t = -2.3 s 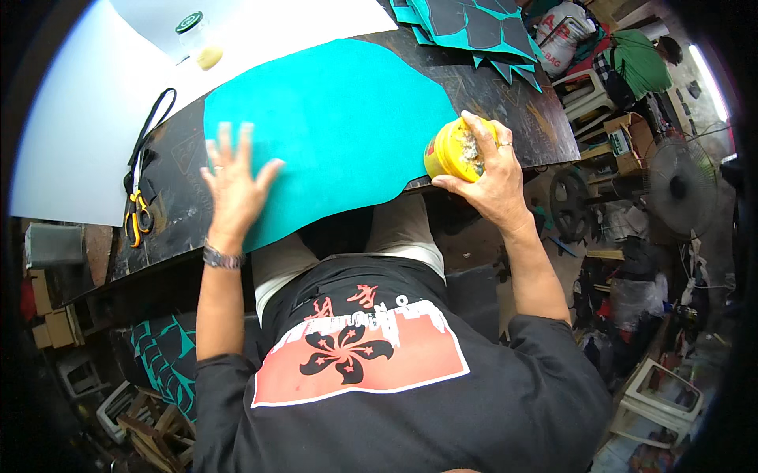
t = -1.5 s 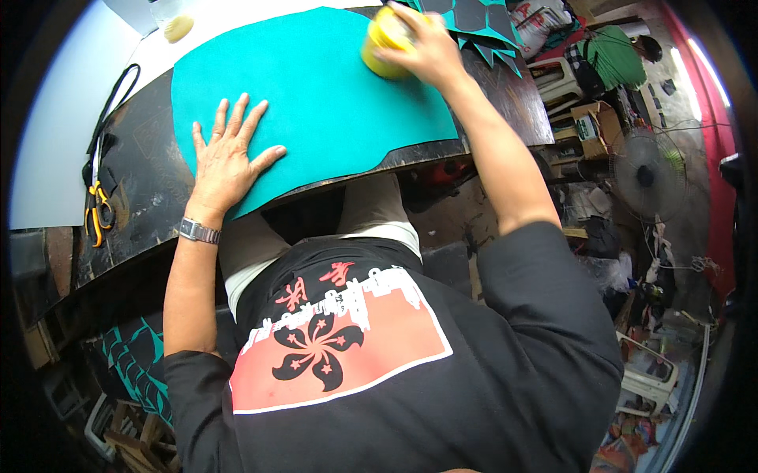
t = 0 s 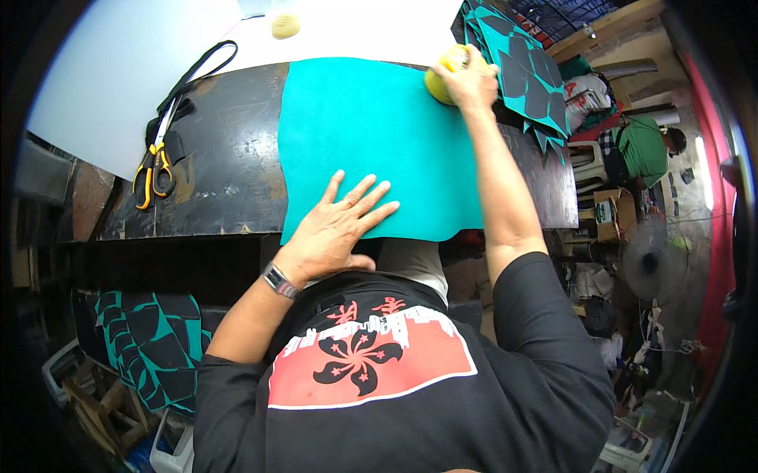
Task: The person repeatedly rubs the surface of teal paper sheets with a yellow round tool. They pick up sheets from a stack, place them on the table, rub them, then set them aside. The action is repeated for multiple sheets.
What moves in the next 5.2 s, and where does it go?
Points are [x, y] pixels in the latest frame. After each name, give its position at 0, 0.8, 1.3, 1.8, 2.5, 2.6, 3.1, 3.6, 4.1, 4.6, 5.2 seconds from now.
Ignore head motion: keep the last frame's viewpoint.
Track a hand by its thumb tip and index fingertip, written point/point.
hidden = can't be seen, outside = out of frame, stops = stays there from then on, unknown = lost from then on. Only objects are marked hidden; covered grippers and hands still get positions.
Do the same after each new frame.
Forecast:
yellow round tub tool: [449, 77] [463, 96] [344, 89] [284, 99] [398, 105] [271, 114] [500, 156] [481, 142] [441, 85] [330, 112] [311, 125]
teal sheet with black patches: [379, 147] [370, 147] [401, 156] [395, 157] [395, 157] [395, 157] [400, 148] [385, 124] [369, 97] [387, 115] [387, 115]
left hand: [376, 265]/[397, 205] [383, 231]/[393, 194] [374, 229]/[384, 193] [370, 232]/[384, 212] [363, 228]/[380, 218] [359, 232]/[372, 217] [362, 209]/[361, 190] [299, 76]/[295, 67] [276, 88]/[278, 55] [262, 83]/[270, 66] [271, 86]/[285, 74]
right hand: [437, 66]/[465, 52] [449, 89]/[485, 69] [331, 109]/[354, 59] [270, 134]/[287, 72] [378, 128]/[410, 82] [267, 148]/[281, 86] [488, 158]/[523, 129] [463, 143]/[501, 112] [416, 86]/[446, 53] [323, 139]/[335, 81] [297, 156]/[305, 91]

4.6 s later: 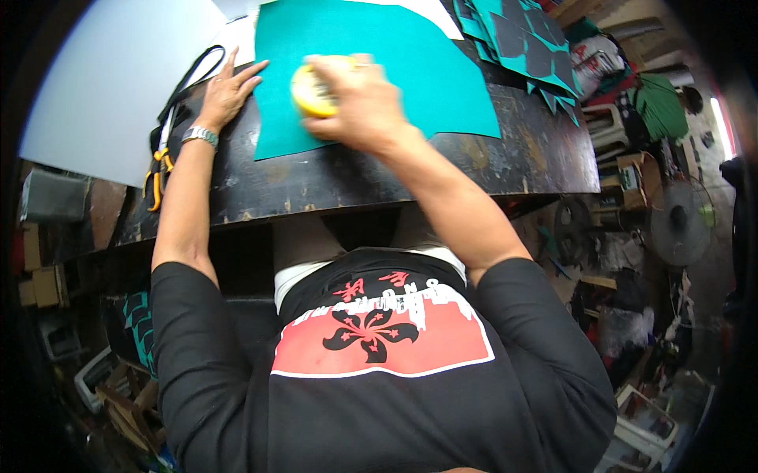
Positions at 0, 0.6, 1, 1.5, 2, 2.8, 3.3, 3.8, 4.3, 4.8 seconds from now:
yellow round tub tool: [317, 95] [299, 109] [273, 97] [298, 57] [460, 79] [405, 99] [463, 72] [431, 93] [255, 118] [255, 41]
left hand: [256, 79]/[262, 61] [264, 80]/[276, 66] [261, 79]/[270, 64] [265, 82]/[268, 66] [298, 91]/[284, 65] [297, 99]/[284, 72] [288, 107]/[282, 81] [346, 176]/[333, 131] [362, 213]/[359, 158] [366, 211]/[364, 159]
right hand: [315, 121]/[316, 65] [290, 141]/[287, 79] [269, 133]/[259, 71] [292, 80]/[304, 27] [434, 85]/[474, 54] [379, 124]/[403, 70] [459, 54]/[488, 43] [416, 108]/[438, 59] [258, 147]/[242, 91] [241, 55]/[254, 18]

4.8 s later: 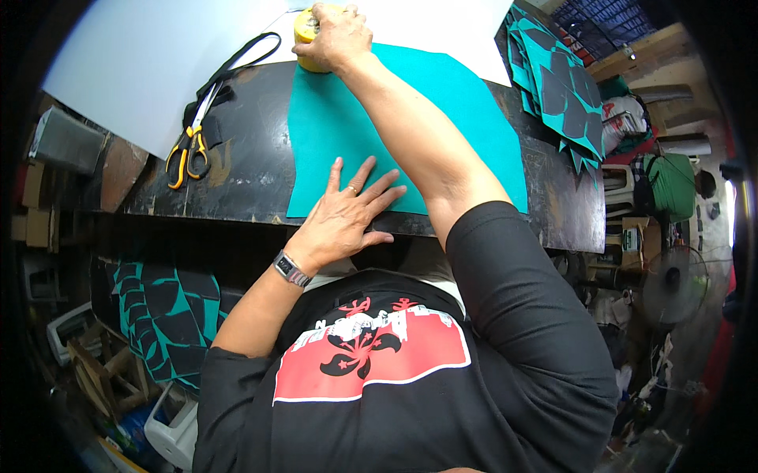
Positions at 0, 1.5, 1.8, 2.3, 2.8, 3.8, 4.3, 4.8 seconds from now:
yellow round tub tool: [314, 39] [535, 199] [579, 202] [584, 207] stops
teal sheet with black patches: [403, 130] [403, 130] [428, 157] [437, 150] [465, 168] [455, 173] [531, 128] [599, 82]
left hand: [392, 237]/[401, 186] [378, 233]/[376, 166] [357, 230]/[374, 179] [307, 167]/[324, 150] [376, 202]/[372, 156] [375, 234]/[376, 197] [349, 189]/[353, 168] [343, 188]/[344, 174]
right hand: [297, 49]/[318, 15] [521, 203]/[559, 174] [567, 188]/[618, 185] [491, 231]/[487, 195] [526, 192]/[515, 183] [500, 260]/[502, 249] [620, 200]/[616, 184] [635, 147]/[634, 140]

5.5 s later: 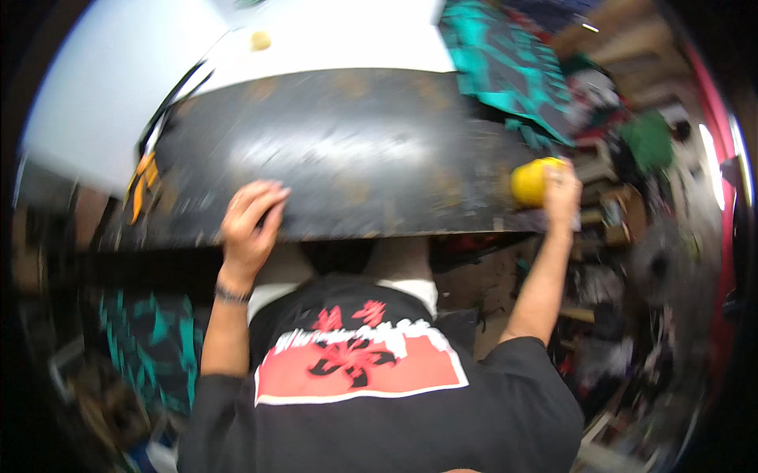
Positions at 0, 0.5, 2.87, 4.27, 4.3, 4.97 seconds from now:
yellow round tub tool: [538, 182] [543, 180] [538, 186] [436, 70] [435, 72] [403, 85]
teal sheet with black patches: [152, 345] [152, 345] [277, 115] [372, 178] [373, 179] [359, 173]
left hand: [278, 204]/[282, 193] [191, 334]/[160, 340] outside [369, 213]/[374, 164] [369, 212]/[374, 163] [358, 185]/[362, 146]
right hand: [549, 166]/[559, 158] [552, 157]/[576, 153] [524, 170]/[560, 153] [420, 63]/[443, 47] [422, 58]/[441, 50] [391, 83]/[414, 56]

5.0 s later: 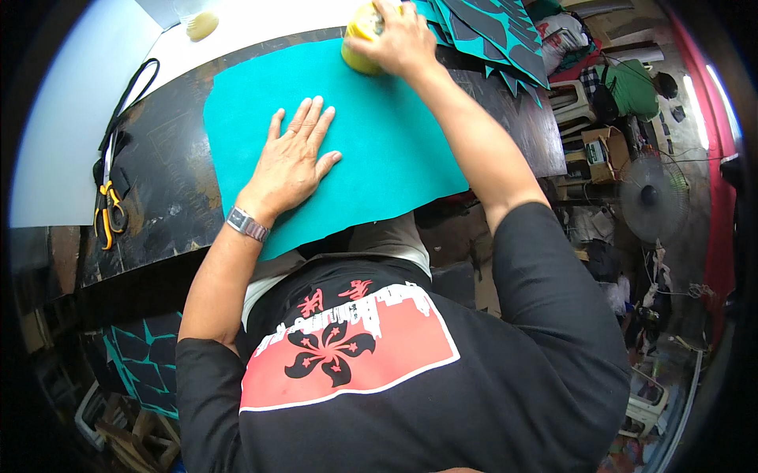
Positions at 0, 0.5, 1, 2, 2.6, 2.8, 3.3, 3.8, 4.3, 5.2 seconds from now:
yellow round tub tool: [367, 39] [353, 214] [301, 32] [370, 33] [179, 77] [307, 36] [271, 66] [390, 77] [171, 143] [456, 117]
teal sheet with black patches: [332, 142] [301, 149] [301, 149] [301, 149] [301, 149] [301, 149] [301, 149] [301, 149] [301, 149] [318, 130]
left hand: [332, 153]/[330, 111] [272, 135]/[261, 97] [258, 125]/[254, 94] [265, 126]/[254, 93] [266, 132]/[263, 106] [269, 132]/[265, 99] [317, 221]/[336, 182] [311, 217]/[327, 177] [313, 213]/[319, 181] [219, 87]/[191, 80]
right hand: [353, 40]/[375, 9] [346, 230]/[337, 153] [297, 40]/[306, 10] [351, 31]/outside [170, 93]/[184, 40] [282, 39]/outside [250, 81]/[273, 29] [374, 84]/[407, 34] [178, 170]/[171, 103] [436, 123]/[477, 81]

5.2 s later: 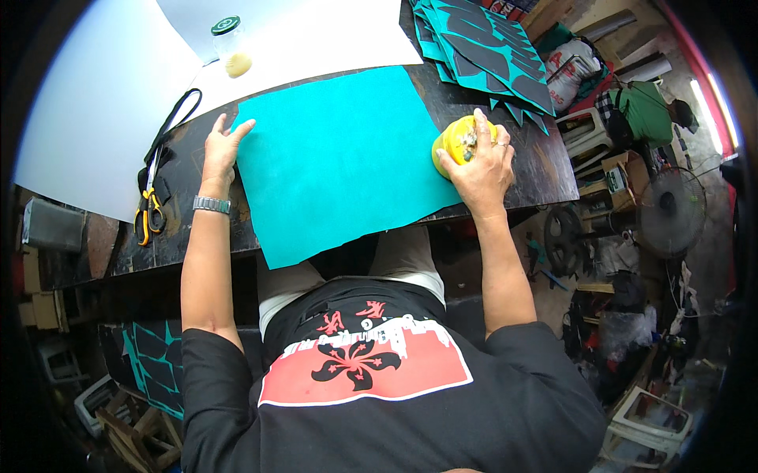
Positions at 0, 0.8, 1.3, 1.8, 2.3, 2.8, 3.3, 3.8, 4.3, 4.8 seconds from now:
yellow round tub tool: [461, 148] [389, 103] [260, 116] [442, 128] [251, 139] [257, 139] [304, 98] [304, 105] stops
teal sheet with black patches: [340, 163] [320, 129] [340, 132] stops
left hand: [254, 120]/[229, 112] [345, 220]/[349, 186] [338, 206]/[342, 184] [257, 121]/[267, 101] [259, 122]/[268, 102] [260, 120]/[267, 103] [265, 114]/[270, 99] [269, 105]/[270, 95] stops
right hand: [443, 154]/[477, 112] [367, 109]/[395, 63] [261, 135]/[268, 83] [426, 132]/[446, 85] [250, 172]/[238, 116] [253, 158]/[249, 107] [288, 95]/[309, 52] [285, 95]/[308, 51] [173, 192]/[163, 140] [115, 245]/[80, 219]

